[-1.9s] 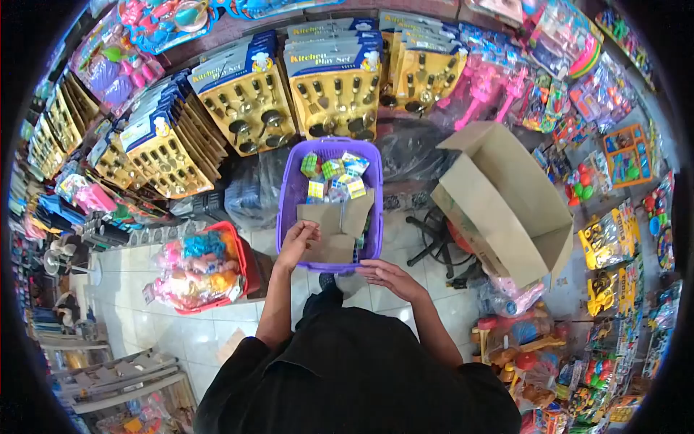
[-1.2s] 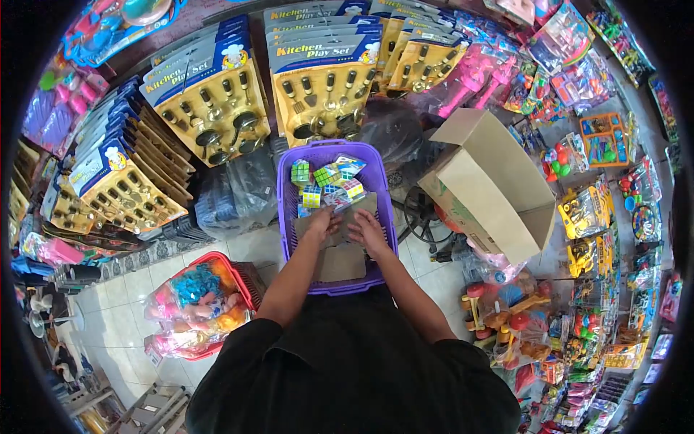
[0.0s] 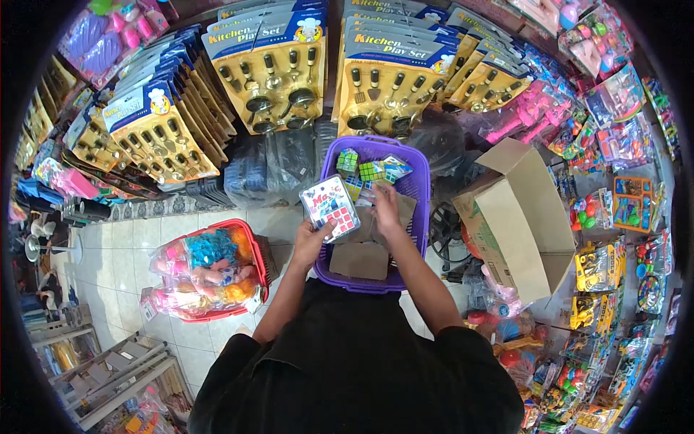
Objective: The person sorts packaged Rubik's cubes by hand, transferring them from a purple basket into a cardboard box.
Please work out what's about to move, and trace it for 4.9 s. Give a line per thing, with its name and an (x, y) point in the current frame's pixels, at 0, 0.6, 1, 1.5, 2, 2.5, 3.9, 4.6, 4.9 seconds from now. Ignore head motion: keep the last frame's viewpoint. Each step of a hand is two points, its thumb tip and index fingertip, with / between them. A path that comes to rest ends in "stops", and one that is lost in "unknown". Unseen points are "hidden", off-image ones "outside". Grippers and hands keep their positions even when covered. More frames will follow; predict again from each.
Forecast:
white Magic cube pack with red face: (330, 209) (328, 207) (326, 205) (323, 203) (323, 204) (324, 205) (356, 218) (488, 299) (514, 325)
green-faced black puzzle cube: (372, 171) (373, 171) (374, 203) (343, 224) (333, 223) (332, 225) (373, 236) hidden hidden
clear cube pack with orange and blue faces: (354, 188) (354, 188) (354, 188) (354, 188) (354, 188) (354, 188) (410, 227) (509, 325) (507, 346)
left hand: (334, 223)/(332, 216) (326, 215)/(328, 211) (326, 220)/(325, 212) (329, 233)/(324, 210) (325, 234)/(308, 205) (325, 231)/(309, 205) (365, 245)/(341, 222) (477, 322)/(476, 294) (496, 345)/(506, 315)
right hand: (373, 187)/(379, 185) (379, 177)/(379, 181) (384, 210)/(372, 211) (352, 233)/(351, 226) (340, 239)/(350, 221) (339, 241)/(350, 222) (407, 255)/(423, 219) (503, 344)/(524, 321) (501, 362)/(505, 341)

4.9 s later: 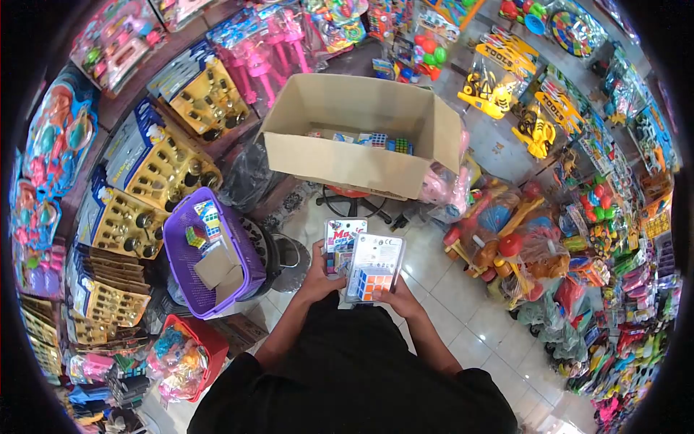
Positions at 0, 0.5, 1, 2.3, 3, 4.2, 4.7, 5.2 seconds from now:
white Magic cube pack with red face: (342, 245) (339, 194) (321, 116) (345, 103) (342, 105) (350, 109) stops
green-faced black puzzle cube: hidden hidden (319, 129) (354, 112) (352, 112) (361, 106) (383, 111) (394, 151)
clear cube pack with orange and blue faces: (374, 268) (366, 212) (351, 140) (373, 103) (390, 136) (400, 139) stops
left hand: (349, 279)/(333, 241) (344, 224)/(332, 190) (321, 144)/(314, 116) (351, 107)/(336, 109) (346, 106)/(332, 111) (352, 103)/(337, 119) (353, 101)/(344, 114) (349, 104)/(345, 111)
right hand: (372, 294)/(373, 264) (362, 233)/(363, 213) (343, 158)/(348, 146) (372, 110)/(379, 103) (398, 140)/(401, 127) (358, 109)/(363, 96) (380, 120)/(388, 108) (393, 157)/(402, 147)

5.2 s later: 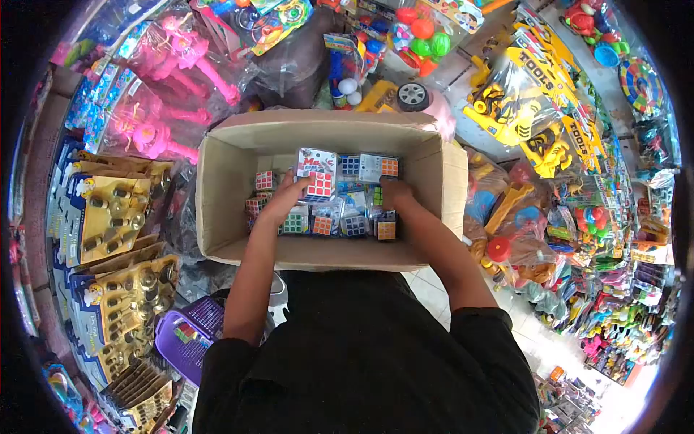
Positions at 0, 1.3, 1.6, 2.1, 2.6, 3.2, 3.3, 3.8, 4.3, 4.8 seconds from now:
white Magic cube pack with red face: (317, 176) (329, 172) (341, 173) (348, 175) (345, 172) (345, 173) (345, 173) (345, 173) (345, 173) hidden
left hand: (311, 177)/(305, 171) (329, 175)/(314, 168) (339, 176)/(327, 169) (346, 177)/(336, 174) (342, 183)/(328, 173) (341, 201)/(340, 185) (331, 223)/(332, 206) (331, 324)/(329, 312) (351, 359)/(356, 358) (368, 361)/(365, 357)
right hand: (376, 208)/(385, 184) (363, 187)/(375, 179) (368, 189)/(379, 181) (367, 191)/(379, 184) (366, 192)/(377, 185) (403, 195)/(402, 183) (404, 214)/(403, 200) (358, 338)/(348, 327) (376, 345)/(374, 328) (401, 338)/(393, 332)

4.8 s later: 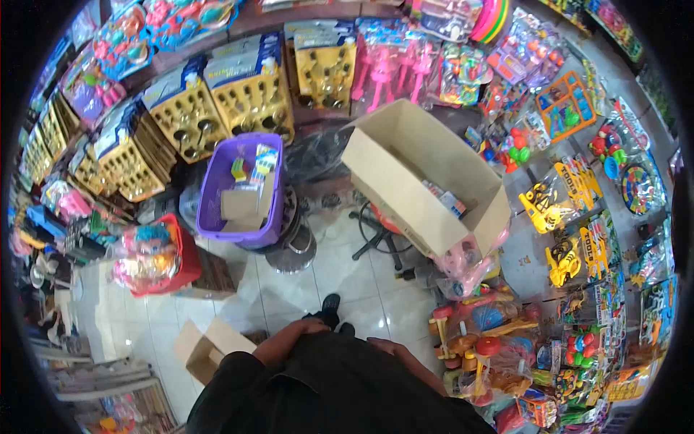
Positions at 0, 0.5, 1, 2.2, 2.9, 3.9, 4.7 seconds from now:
blue Magic cube card pack: (243, 225) (243, 225) (243, 225) (243, 229) (236, 216) (219, 195) (210, 193)
left hand: (332, 327)/(327, 329) (303, 339)/(297, 340) (278, 315)/(278, 318) (224, 209)/(220, 209) (198, 205)/(204, 209) (212, 202)/(207, 193) (193, 192)/(197, 190)

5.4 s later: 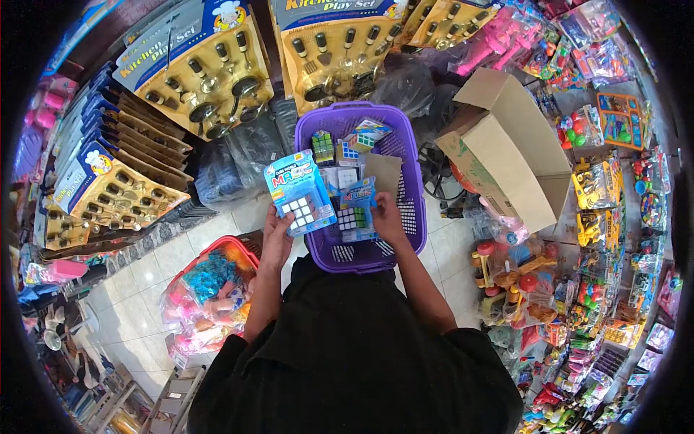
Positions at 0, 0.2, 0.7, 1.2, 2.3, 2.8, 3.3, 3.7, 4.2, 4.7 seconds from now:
blue Magic cube card pack: (299, 193) (297, 189) (329, 195) (317, 199) (304, 195) (318, 185) (387, 187) (462, 203) (516, 217) (528, 171)
blue Magic cube card pack: (358, 208) (367, 201) (361, 199) (338, 201) (325, 192) (338, 186) (398, 185) (468, 209) (515, 223) (527, 178)
blue Magic cube card pack: (383, 176) (383, 176) (383, 176) (383, 176) (387, 173) (381, 191) (461, 226) (520, 258) (547, 258) (562, 205)
left hand: (291, 212)/(287, 196) (295, 209)/(286, 192) (335, 219)/(324, 194) (321, 217)/(314, 196) (311, 210)/(300, 195) (351, 213)/(327, 192) (406, 226)/(385, 197) (462, 243)/(451, 216) (511, 247)/(510, 227) (530, 199)/(525, 180)
right hand: (372, 208)/(375, 200) (388, 204)/(393, 189) (392, 200)/(391, 187) (356, 216)/(368, 191) (392, 197)/(399, 193) (382, 234)/(391, 225) (469, 249)/(485, 235) (510, 278)/(526, 252) (544, 278)/(540, 261) (567, 228)/(556, 211)

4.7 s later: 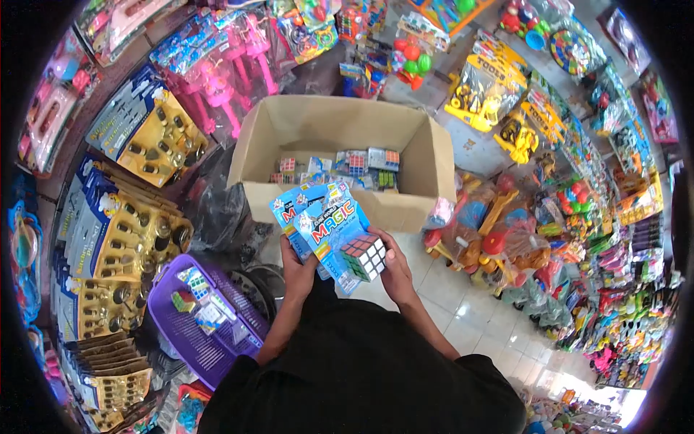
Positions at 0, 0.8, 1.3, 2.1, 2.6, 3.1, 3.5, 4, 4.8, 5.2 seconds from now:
blue Magic cube card pack: (293, 220) (296, 134) (328, 137) (291, 149) (289, 150) (295, 150) (297, 158) stops
blue Magic cube card pack: (310, 219) (321, 137) (336, 141) (305, 151) (304, 152) (311, 149) (314, 145) (295, 151) (316, 149) (316, 148)
blue Magic cube card pack: (343, 238) (351, 120) (364, 116) (349, 151) (334, 153) stops
left hand: (319, 249)/(300, 231) (311, 148)/(299, 136) (334, 139)/(329, 138) (291, 148)/(292, 153) (289, 148)/(292, 154) (300, 148)/(301, 155) (304, 146)/(299, 153) (291, 155)/(289, 160) (294, 156)/(281, 152) (296, 155)/(284, 147)
right hand: (389, 250)/(370, 230) (387, 129)/(380, 121) (372, 134)/(375, 120) (359, 164)/(366, 147) (335, 158)/(335, 143) (326, 145)/(329, 138) (324, 145)/(331, 144) (306, 158)/(307, 144) (325, 159)/(324, 145) (328, 161)/(328, 150)

